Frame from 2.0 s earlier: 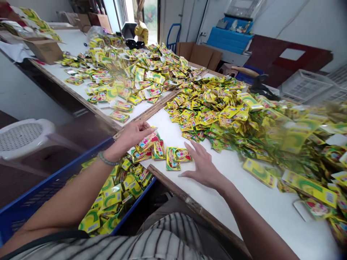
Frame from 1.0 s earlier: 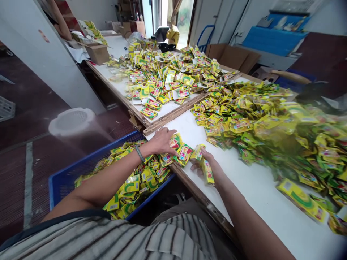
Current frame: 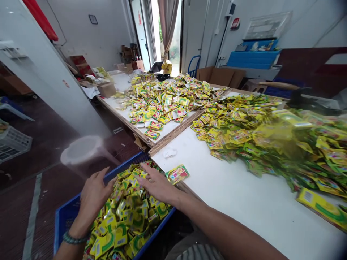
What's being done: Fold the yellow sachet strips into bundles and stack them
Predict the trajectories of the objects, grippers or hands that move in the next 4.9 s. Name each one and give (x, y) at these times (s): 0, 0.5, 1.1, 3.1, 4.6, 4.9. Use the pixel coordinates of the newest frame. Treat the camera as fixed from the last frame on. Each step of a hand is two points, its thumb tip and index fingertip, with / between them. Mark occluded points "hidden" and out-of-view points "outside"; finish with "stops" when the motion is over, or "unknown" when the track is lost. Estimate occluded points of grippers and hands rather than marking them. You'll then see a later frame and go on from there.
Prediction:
yellow-green printed carton: (177, 174) (171, 178) (152, 198) hidden hidden hidden
crumpled white tissue: (170, 152) (171, 150) (172, 147) hidden (182, 151) (182, 151)
small green sachet: hidden hidden hidden hidden (277, 180) (292, 191)
small yellow sachet: hidden hidden hidden hidden (327, 203) (319, 204)
left hand: (114, 175)/(109, 168) (172, 153)/(175, 149) (169, 149)/(171, 147) (281, 221)/(294, 204) (286, 188)/(267, 177) (307, 206)/(292, 193)
right hand: (135, 179)/(140, 164) (175, 185)/(167, 170) (155, 195)/(152, 177) outside (334, 201)/(320, 200) (329, 203)/(315, 201)

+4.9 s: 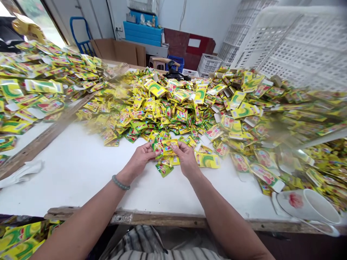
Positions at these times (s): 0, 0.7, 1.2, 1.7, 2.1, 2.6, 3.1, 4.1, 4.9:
yellow-green printed carton: (176, 160) (176, 160) (176, 160) (165, 162) (160, 159) (159, 152) (164, 157) (161, 161) (159, 153)
small green sachet: (158, 147) (163, 157) (192, 154) (172, 168) (165, 169) (177, 145) (177, 150) hidden hidden
small yellow sachet: (170, 147) (170, 155) (197, 152) (176, 166) (171, 171) (184, 143) (183, 146) hidden hidden
left hand: (163, 153)/(161, 147) (168, 166)/(162, 167) (160, 161)/(165, 163) (162, 146)/(159, 154) (160, 150)/(160, 156) (161, 151)/(158, 146) (169, 162)/(169, 153) (167, 152)/(166, 148) (168, 155)/(162, 144)
right hand: (171, 144)/(171, 146) (163, 160)/(165, 161) (187, 156)/(189, 154) (173, 168)/(172, 167) (172, 166)/(161, 167) (181, 140)/(180, 140) (176, 146)/(179, 149) (165, 152)/(165, 161) (168, 150)/(165, 151)

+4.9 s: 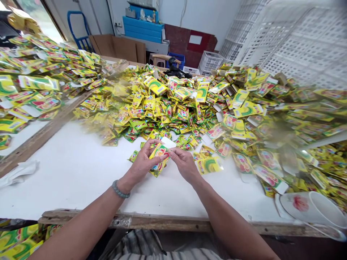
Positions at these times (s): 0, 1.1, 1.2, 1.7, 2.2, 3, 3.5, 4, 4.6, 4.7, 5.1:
yellow-green printed carton: (159, 154) (164, 160) (164, 161) (163, 159) (161, 160) (100, 177) (58, 188) stops
yellow-green printed carton: (209, 165) (209, 165) (209, 165) (209, 165) (209, 165) (205, 165) (149, 175) (129, 159) (138, 167) (139, 167) (145, 172)
small green sachet: hidden hidden hidden hidden hidden hidden hidden (153, 151) (163, 154) (163, 154) (158, 155)
left hand: (168, 156)/(162, 143) (172, 159)/(168, 147) (171, 159)/(168, 147) (169, 153)/(168, 143) (165, 149)/(166, 143) unknown
right hand: (168, 151)/(165, 152) (172, 151)/(167, 150) (172, 151)/(167, 150) (174, 151)/(167, 148) (170, 157)/(164, 147) (216, 176)/(203, 156) (157, 168)/(155, 165) (158, 158)/(150, 152) (165, 150)/(169, 143) (165, 149)/(170, 143) (166, 150)/(167, 147)

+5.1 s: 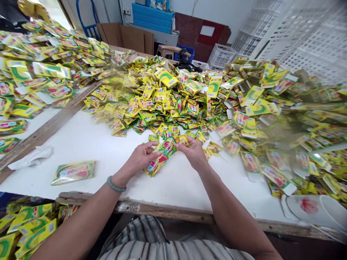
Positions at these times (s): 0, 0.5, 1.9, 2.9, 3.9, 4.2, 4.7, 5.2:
yellow-green printed carton: (156, 163) (156, 165) (157, 161) (158, 152) (159, 158) (162, 159) (157, 159) (156, 154)
small yellow sachet: (182, 140) (179, 139) (163, 147) hidden hidden hidden hidden hidden
left hand: (165, 154)/(162, 146) (166, 154)/(162, 148) (166, 153)/(164, 144) (166, 155)/(163, 152) (165, 152)/(155, 141) (167, 154)/(160, 142) (163, 150)/(160, 140) (159, 144)/(155, 135)
right hand: (175, 144)/(176, 141) (177, 138)/(176, 140) (168, 144)/(167, 146) (163, 149)/(162, 150) (167, 144)/(166, 148) (168, 146)/(167, 146) (167, 152)/(163, 148) (165, 146)/(161, 139)

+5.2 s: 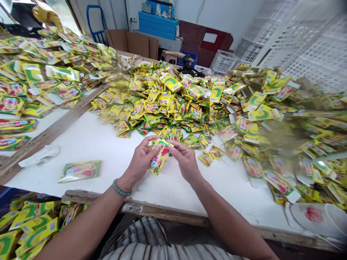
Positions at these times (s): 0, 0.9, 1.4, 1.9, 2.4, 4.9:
yellow-green printed carton: (160, 156) (160, 164) (157, 161) (80, 171) (75, 168) (75, 168)
left hand: (163, 146)/(159, 137) (167, 156)/(167, 147) (164, 152)/(162, 141) (99, 151)/(97, 147) (157, 143)/(154, 140) (172, 143)/(164, 148)
right hand: (169, 148)/(165, 141) (171, 158)/(167, 157) (164, 155)/(163, 156) (198, 145)/(199, 135) (189, 140)/(187, 139) unknown

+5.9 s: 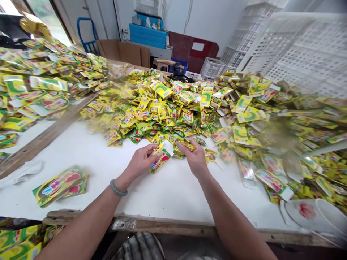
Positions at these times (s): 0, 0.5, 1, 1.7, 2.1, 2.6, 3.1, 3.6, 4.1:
yellow-green printed carton: (161, 156) (162, 168) (163, 167) (164, 167) (163, 159) (164, 160) (163, 163) (162, 166) (161, 166)
small green and yellow sachets: (184, 146) (178, 158) (175, 154) hidden hidden hidden hidden hidden hidden
left hand: (165, 153)/(161, 150) (172, 165)/(166, 163) (171, 164)/(170, 158) (172, 161)/(170, 155) (168, 152)/(162, 145) (168, 155)/(166, 148) unknown
right hand: (177, 146)/(178, 143) (173, 162)/(174, 158) (173, 152)/(173, 153) (172, 155)/(173, 146) (176, 149)/(177, 145) (170, 154)/(170, 161) (172, 151)/(169, 152) (168, 156)/(169, 153) (171, 156)/(167, 154)

